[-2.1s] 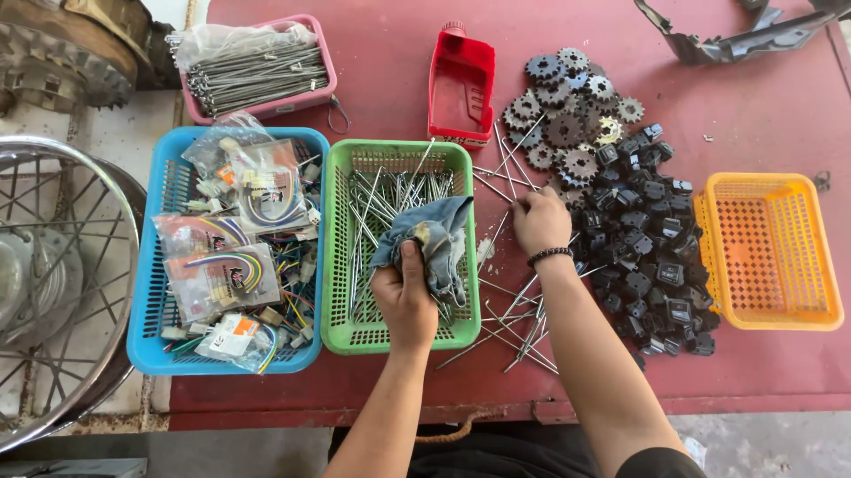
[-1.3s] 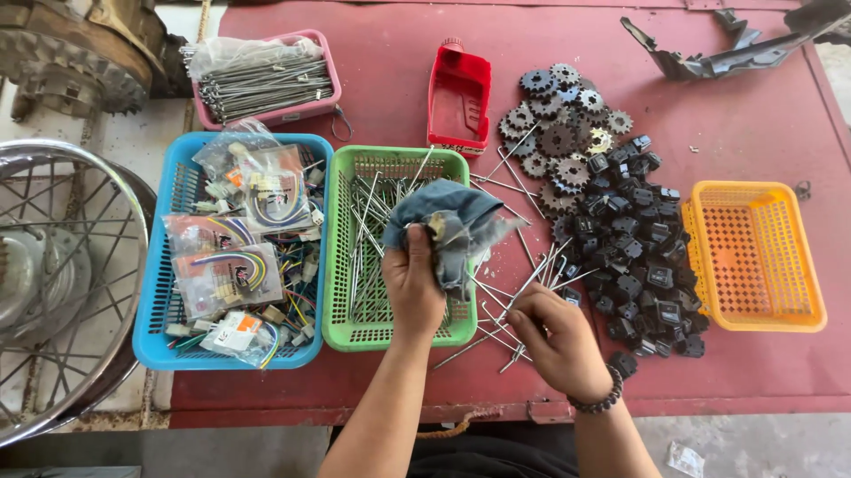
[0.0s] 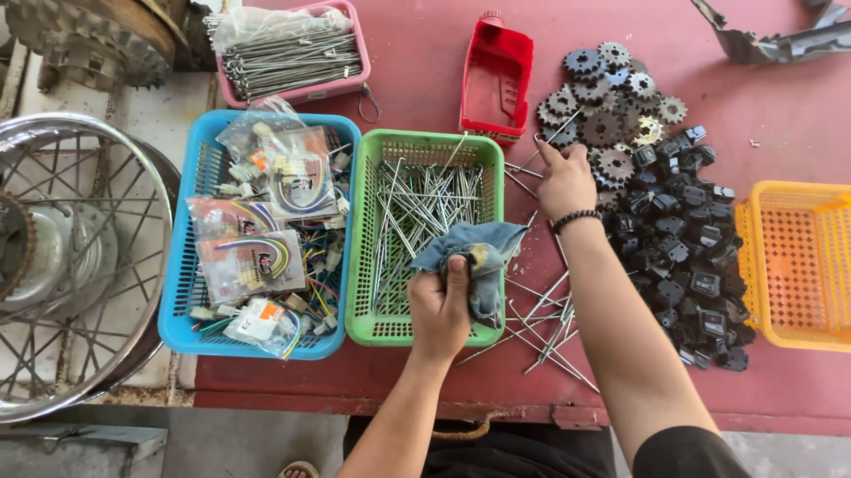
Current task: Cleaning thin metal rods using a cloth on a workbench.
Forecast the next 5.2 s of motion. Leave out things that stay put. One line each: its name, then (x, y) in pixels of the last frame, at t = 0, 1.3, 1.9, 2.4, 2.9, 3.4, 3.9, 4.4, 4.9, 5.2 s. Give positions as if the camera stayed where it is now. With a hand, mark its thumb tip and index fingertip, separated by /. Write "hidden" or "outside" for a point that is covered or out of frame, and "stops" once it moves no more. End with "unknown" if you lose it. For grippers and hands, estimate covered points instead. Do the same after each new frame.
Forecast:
blue-grey cloth: (475, 259) (502, 284) (410, 231) (429, 241) (434, 243) (464, 250) (460, 260) (453, 255) (388, 240) (425, 247)
thin metal rod: (551, 139) (512, 309) (493, 289) hidden hidden hidden hidden hidden hidden hidden
thin metal rod: (524, 186) (524, 186) (524, 186) (530, 208) (529, 196) (500, 316) (493, 322) (492, 313) (527, 239) hidden
thin metal rod: hidden hidden hidden hidden (546, 273) (546, 273) (546, 273) (546, 273) (546, 273) (546, 253)
left hand: (462, 250)/(479, 287) (494, 262)/(506, 284) (376, 228)/(399, 224) (401, 246)/(424, 245) (405, 248)/(434, 254) (435, 242)/(465, 256) (441, 258)/(467, 270) (436, 254)/(458, 259) (361, 249)/(398, 259) (402, 255)/(430, 261)
right hand: (547, 171)/(542, 147) (515, 315)/(511, 331) (522, 314)/(521, 332) (533, 217)/(542, 214) (536, 205)/(543, 202) (489, 313)/(488, 313) (513, 317)/(500, 333) (509, 311)/(500, 318) (539, 276)/(535, 270) (532, 266)/(537, 259)

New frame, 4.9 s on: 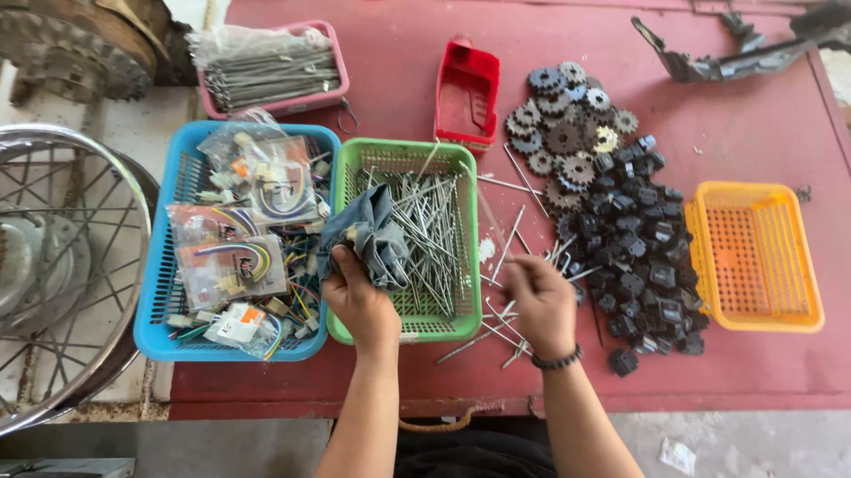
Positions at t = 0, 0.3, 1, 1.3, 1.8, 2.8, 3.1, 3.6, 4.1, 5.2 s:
blue-grey cloth: (366, 235) (401, 240) (478, 278) (424, 256) (436, 261) (421, 256) (438, 251) (468, 244) (467, 243) (439, 242)
thin metal rod: (508, 242) (511, 238) (555, 267) (457, 293) (455, 293) hidden hidden hidden hidden hidden
thin metal rod: (525, 246) (525, 246) (525, 246) (525, 246) (525, 246) (524, 242) (510, 227) (557, 244) (500, 278) (458, 287)
left hand: (340, 244)/(376, 253) (380, 248)/(406, 254) (463, 262)/(479, 285) (411, 246)/(428, 256) (415, 254)/(435, 265) (407, 246)/(434, 279) (431, 241)/(449, 271) (464, 233)/(476, 258) (445, 235)/(463, 244) (409, 241)/(425, 228)
right hand: (509, 269)/(505, 263) (503, 263)/(508, 257) (506, 265)/(501, 260) (496, 291)/(489, 283) (465, 303)/(475, 309) (510, 249)/(523, 239) (507, 228)/(511, 230) (577, 257)/(582, 263) (523, 299)/(520, 293) (481, 313)/(479, 319)

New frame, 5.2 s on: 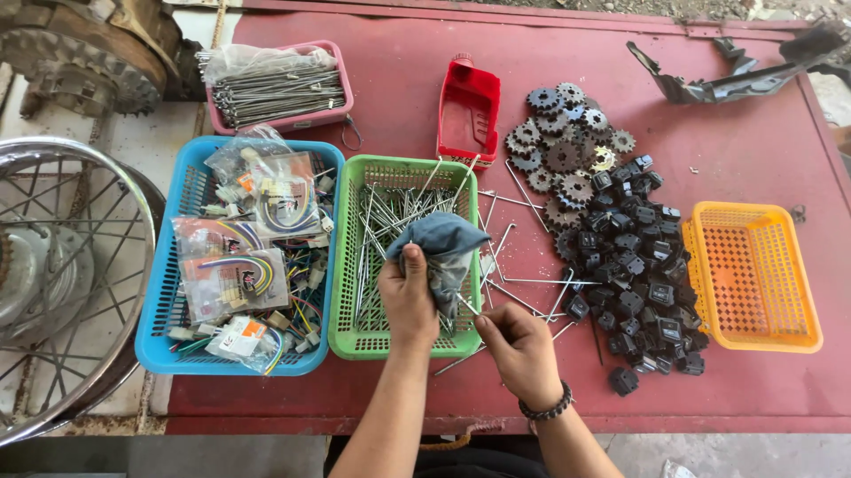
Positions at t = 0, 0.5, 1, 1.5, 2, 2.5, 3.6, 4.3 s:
blue-grey cloth: (440, 252) (410, 237) (420, 238) (405, 229) (431, 230) (448, 251) (414, 247) (464, 267)
thin metal rod: (459, 297) (476, 272) hidden hidden hidden hidden hidden hidden
thin metal rod: (519, 300) (519, 300) (498, 280) (459, 295) (472, 295) (469, 310) hidden hidden
thin metal rod: (499, 250) (499, 250) (499, 250) (499, 250) (499, 250) (499, 250) (514, 226) (490, 300)
left hand: (411, 251)/(427, 238) (390, 241)/(407, 241) (397, 238)/(413, 255) (374, 239)/(390, 228) (417, 240)/(435, 237) (433, 254)/(442, 249) (400, 253)/(426, 278) (468, 275)/(470, 262)
right hand: (480, 324)/(479, 330) (513, 309)/(502, 314) (502, 273)/(507, 274) (485, 341)/(490, 344) (492, 327)/(486, 331) (480, 325)/(474, 337) (506, 250)/(505, 251) (500, 312)/(498, 336)

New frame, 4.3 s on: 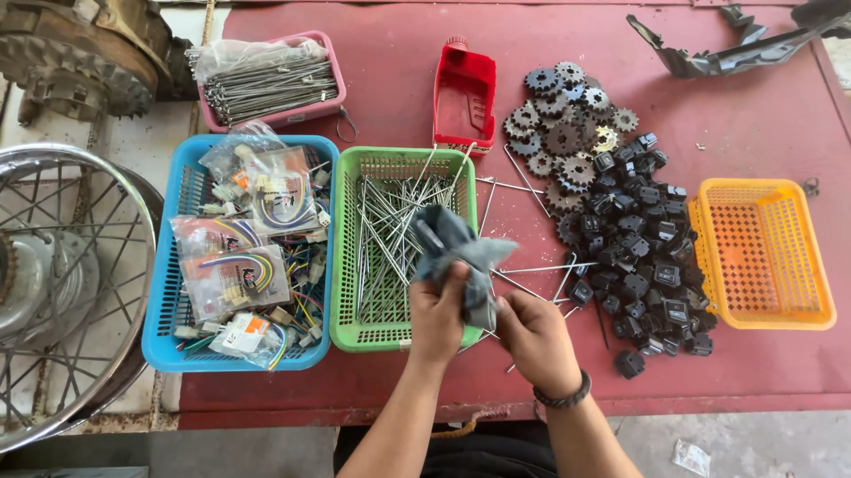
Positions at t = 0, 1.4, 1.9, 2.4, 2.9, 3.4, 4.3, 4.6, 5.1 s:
blue-grey cloth: (459, 260) (398, 240) (424, 241) (463, 250) (459, 267) (375, 238) (472, 261) (411, 239) (422, 248)
thin metal rod: (545, 268) (545, 268) (540, 269) (495, 265) (483, 289) hidden hidden hidden hidden
thin metal rod: (562, 281) (562, 281) (562, 281) (562, 281) (562, 281) (522, 268) (453, 246) (457, 286) (399, 250)
left hand: (463, 269)/(465, 255) (400, 237)/(414, 253) (427, 238)/(437, 257) (469, 250)/(475, 252) (473, 267)/(475, 262) (364, 242)/(387, 252) (477, 264)/(475, 238) (410, 235)/(417, 233) (417, 246)/(420, 227)
right hand: (497, 304)/(497, 327) (472, 268)/(477, 249) (520, 274)/(524, 266) (486, 284)/(478, 268) (476, 296)/(474, 308) (525, 271)/(537, 263) (489, 287)/(482, 278) (482, 305)/(476, 301) (482, 298)/(476, 319)

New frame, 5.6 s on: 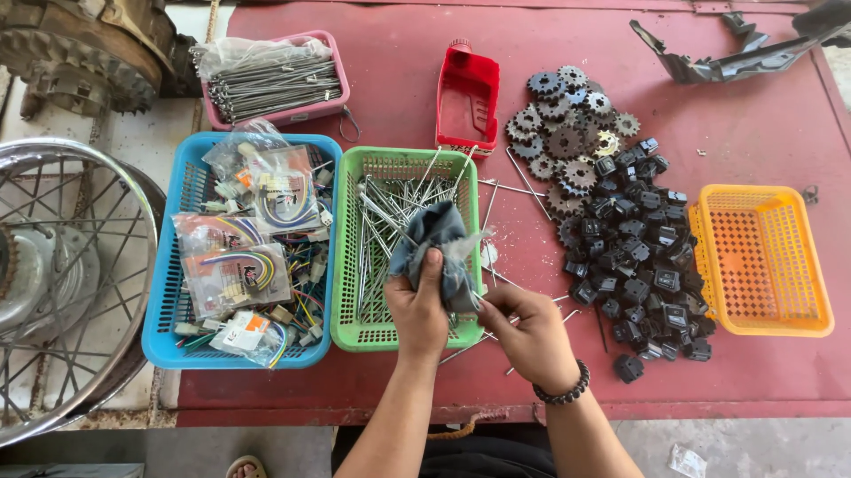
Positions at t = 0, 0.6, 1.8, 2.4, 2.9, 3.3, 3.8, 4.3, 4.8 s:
blue-grey cloth: (437, 251) (464, 251) (425, 246) (467, 264) (439, 253) (482, 285) (360, 254) (427, 259) (497, 263)
thin metal rod: hidden hidden (496, 282) (469, 266) (475, 301) (449, 263) (449, 250) hidden hidden
thin metal rod: hidden hidden hidden hidden (524, 290) (521, 280) (518, 271) (515, 265) (526, 263)
left hand: (435, 250)/(435, 237) (470, 245)/(464, 230) (423, 249)/(438, 266) (475, 265)/(477, 257) (434, 249)/(442, 239) (487, 278)/(498, 292) (342, 258)/(363, 258) (419, 265)/(443, 281) (493, 267)/(506, 284)
right hand: (479, 308)/(477, 320) (497, 285)/(488, 301) (497, 288)/(508, 291) (496, 299)/(486, 299) (503, 317)/(498, 338) (503, 297)/(495, 299) (488, 284)/(485, 287) (520, 273)/(530, 277) (540, 267)/(531, 266)

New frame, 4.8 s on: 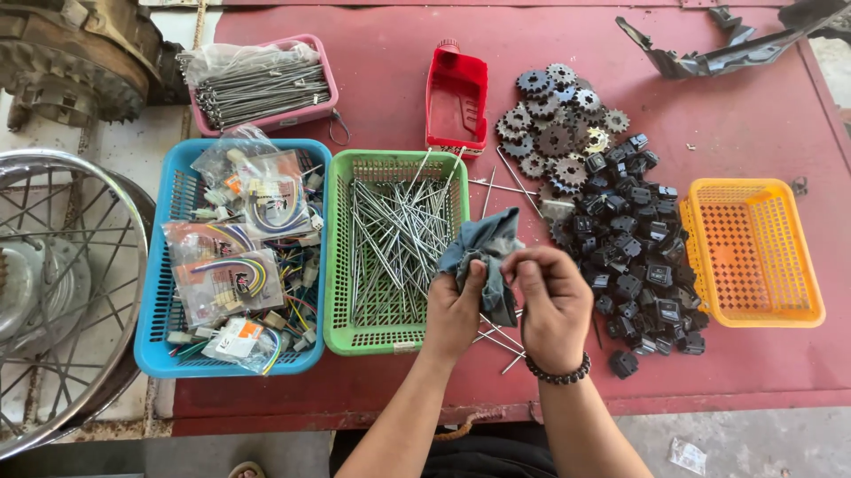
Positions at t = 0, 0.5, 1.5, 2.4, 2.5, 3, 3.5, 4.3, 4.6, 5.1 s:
blue-grey cloth: (484, 260) (444, 256) (348, 247) (418, 252) (413, 253) (483, 278) (427, 248) (448, 275) (442, 261) (450, 242)
thin metal rod: (512, 259) (450, 270) (464, 243) hidden hidden hidden hidden hidden hidden hidden
thin metal rod: (487, 197) (487, 197) (487, 197) (475, 244) (480, 228) (477, 255) (449, 269) (464, 236) hidden hidden
thin metal rod: (519, 179) (519, 179) (519, 179) (519, 179) (519, 179) (519, 179) (519, 179) (519, 179) (512, 176) (478, 268)
left hand: (480, 264)/(493, 280) (439, 243)/(446, 257) (337, 246)/(347, 249) (414, 255)/(426, 272) (407, 252)/(421, 271) (507, 279)/(512, 275) (426, 247)/(432, 245) (457, 251)/(455, 277) (444, 244)/(446, 276) (454, 241)/(461, 282)
right hand: (525, 263)/(517, 262) (496, 288)/(490, 284) (500, 275)/(491, 283) (477, 249)/(485, 253) (501, 244)/(505, 251) (496, 256)/(497, 256) (507, 287)/(509, 289) (501, 218)/(482, 223) (514, 214)/(529, 204) (476, 304)/(478, 301)

